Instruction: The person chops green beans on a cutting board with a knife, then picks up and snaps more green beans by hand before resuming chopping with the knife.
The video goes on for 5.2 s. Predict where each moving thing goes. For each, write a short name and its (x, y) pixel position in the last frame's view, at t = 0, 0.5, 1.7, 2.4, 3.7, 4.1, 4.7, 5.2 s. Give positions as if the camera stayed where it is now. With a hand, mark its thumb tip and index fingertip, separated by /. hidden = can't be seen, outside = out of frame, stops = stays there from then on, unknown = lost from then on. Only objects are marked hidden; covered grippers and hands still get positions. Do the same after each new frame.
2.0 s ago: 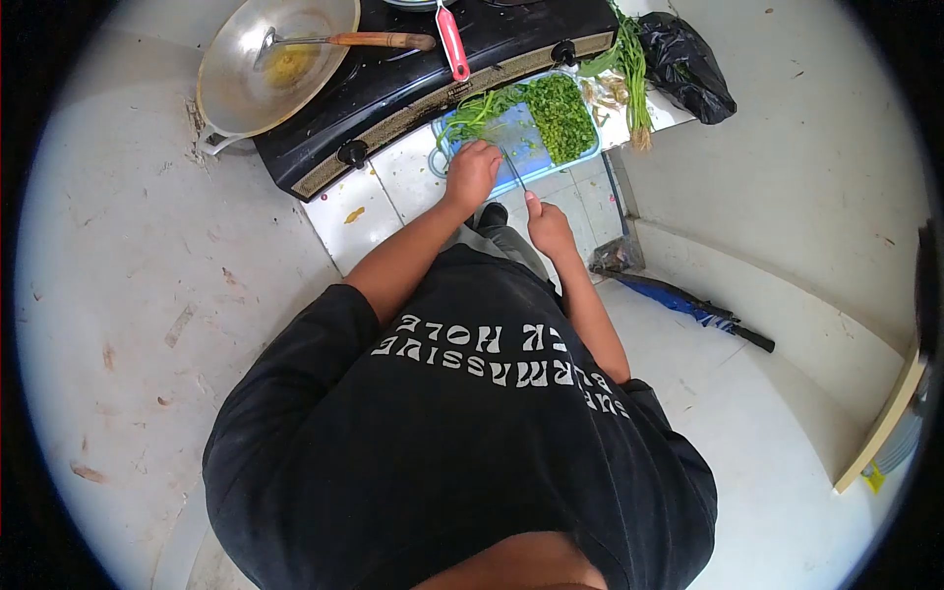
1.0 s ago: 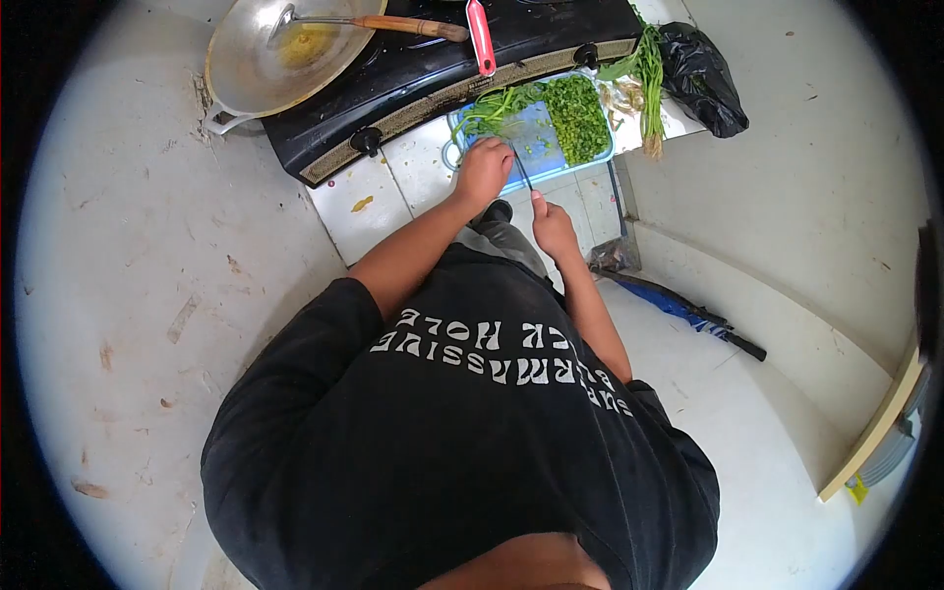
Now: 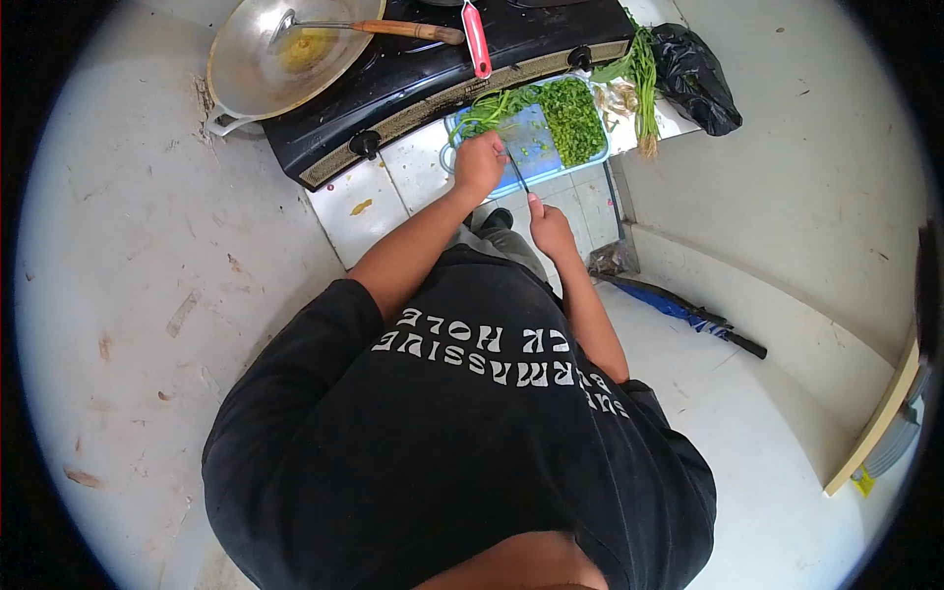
kitchen knife with dark handle: (522, 180) (525, 177) (567, 149) (616, 132) (557, 165) (548, 160) (548, 160) (549, 168)
thin green vegetable stalk: hidden hidden hidden (504, 99) (525, 130) (520, 131) (522, 131) hidden
left hand: (506, 159)/(500, 154) (506, 161)/(495, 146) (502, 173)/(500, 155) (507, 117)/(500, 107) (534, 152)/(530, 150) stops
right hand: (532, 194)/(533, 221) (535, 188)/(543, 219) (571, 156)/(566, 182) (616, 138)/(617, 169) (569, 175)/(566, 200) (560, 170)/(564, 199) (560, 170)/(560, 199) (562, 180)/(562, 208)

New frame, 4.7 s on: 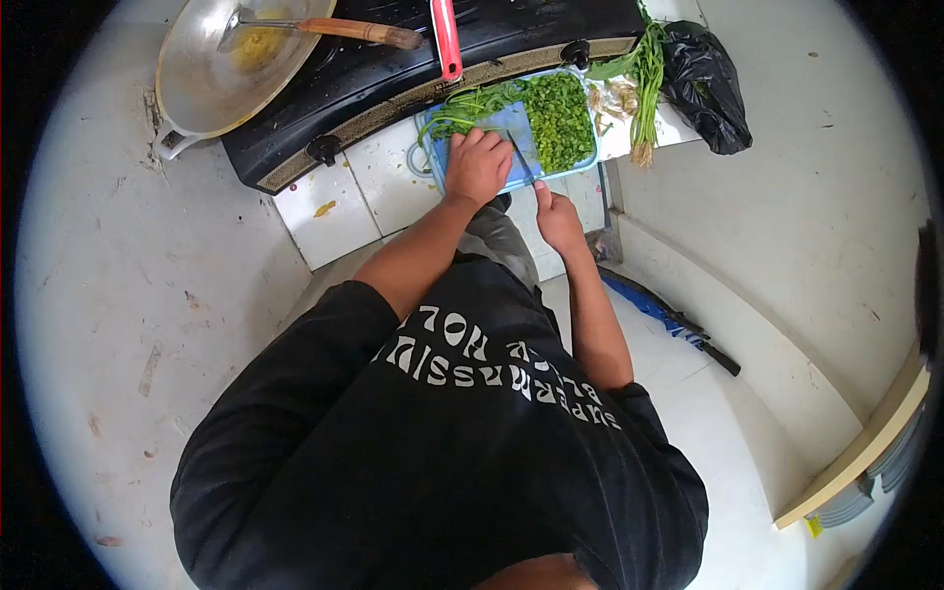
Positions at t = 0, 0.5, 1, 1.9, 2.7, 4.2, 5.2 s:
right hand: (538, 181)/(537, 208) (540, 192)/(538, 218) (536, 186)/(529, 210) (538, 179)/(532, 205) (528, 185)/(524, 207) (531, 203)/(528, 228) (517, 188)/(515, 208)

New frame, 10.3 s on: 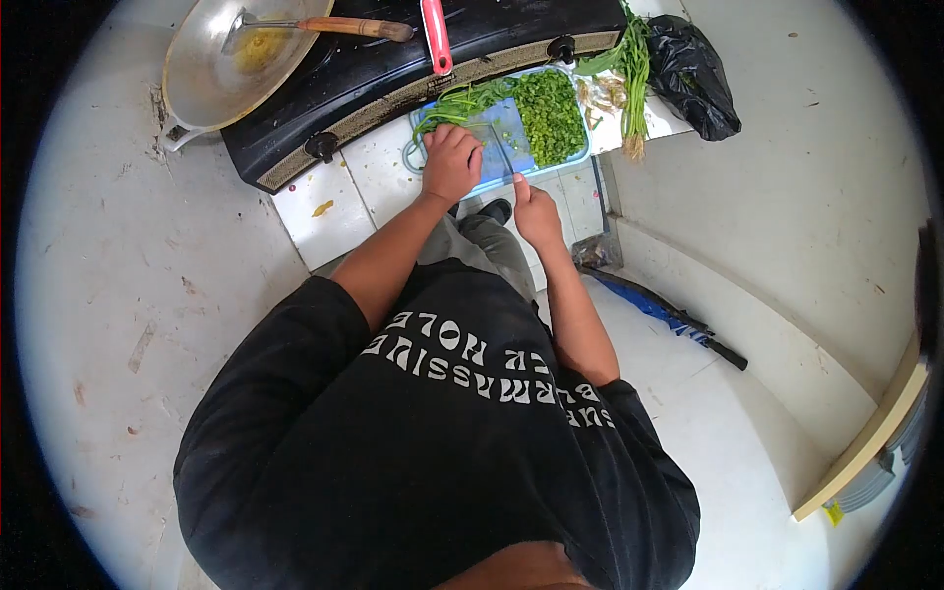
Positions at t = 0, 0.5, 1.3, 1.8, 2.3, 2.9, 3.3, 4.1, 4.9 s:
kitchen knife with dark handle: (507, 159) (494, 160) (497, 155) (490, 161) (497, 171) (489, 167) (494, 180) (497, 170) (490, 165)
right hand: (519, 175)/(517, 201) (505, 173)/(509, 199) (509, 167)/(510, 194) (502, 175)/(505, 198) (509, 186)/(510, 214) (499, 179)/(503, 205) (505, 195)/(506, 221) (506, 184)/(505, 211) (498, 178)/(501, 204)

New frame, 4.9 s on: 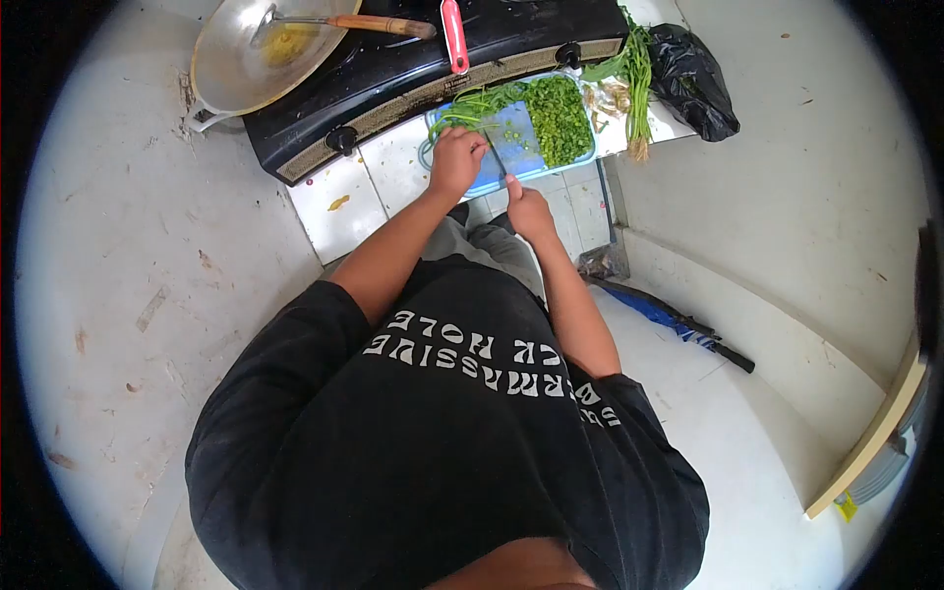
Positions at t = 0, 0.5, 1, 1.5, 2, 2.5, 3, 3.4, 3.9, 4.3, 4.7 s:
right hand: (510, 176)/(512, 203) (523, 167)/(521, 198) (506, 177)/(511, 205) (527, 176)/(523, 208) (514, 184)/(517, 209) (527, 189)/(529, 215) (519, 175)/(522, 201) (513, 172)/(519, 196) (521, 173)/(526, 200) (515, 179)/(522, 203) (512, 178)/(517, 201)

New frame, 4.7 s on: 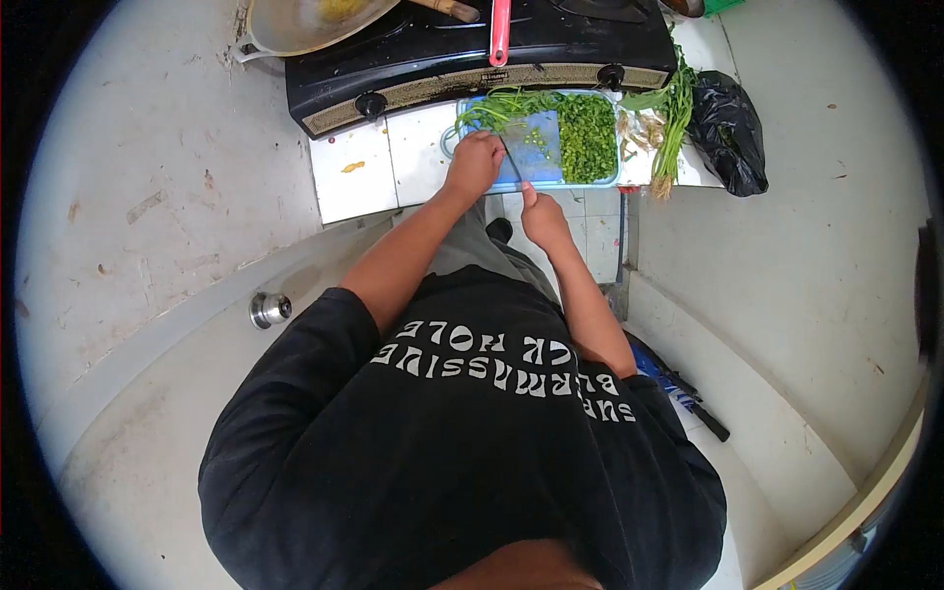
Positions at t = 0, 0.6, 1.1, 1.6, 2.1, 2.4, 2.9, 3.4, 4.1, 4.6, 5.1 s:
kitchen knife with dark handle: (516, 170) (522, 174) (528, 167) (541, 158) (579, 163) (590, 163) (583, 169) (568, 184) (537, 184) (531, 185) (529, 181)
thin green vegetable stalk: hidden hidden hidden hidden hidden hidden (538, 151) (522, 152) (511, 151) stops
left hand: (500, 154)/(499, 154) (497, 161)/(498, 155) (495, 166)/(495, 156) (500, 161)/(498, 151) (519, 128)/(516, 127) (529, 123)/(526, 117) (528, 151)/(530, 146) (514, 156)/(513, 149) (507, 157)/(510, 150) (503, 167)/(511, 156) (503, 167)/(512, 153)
right hand: (525, 182)/(527, 207) (533, 186)/(532, 213) (536, 181)/(536, 206) (547, 170)/(547, 197) (584, 175)/(569, 196) (592, 172)/(583, 199) (588, 182)/(576, 205) (572, 199)/(566, 221) (545, 209)/(545, 219) (538, 208)/(541, 221) (537, 203)/(540, 217)

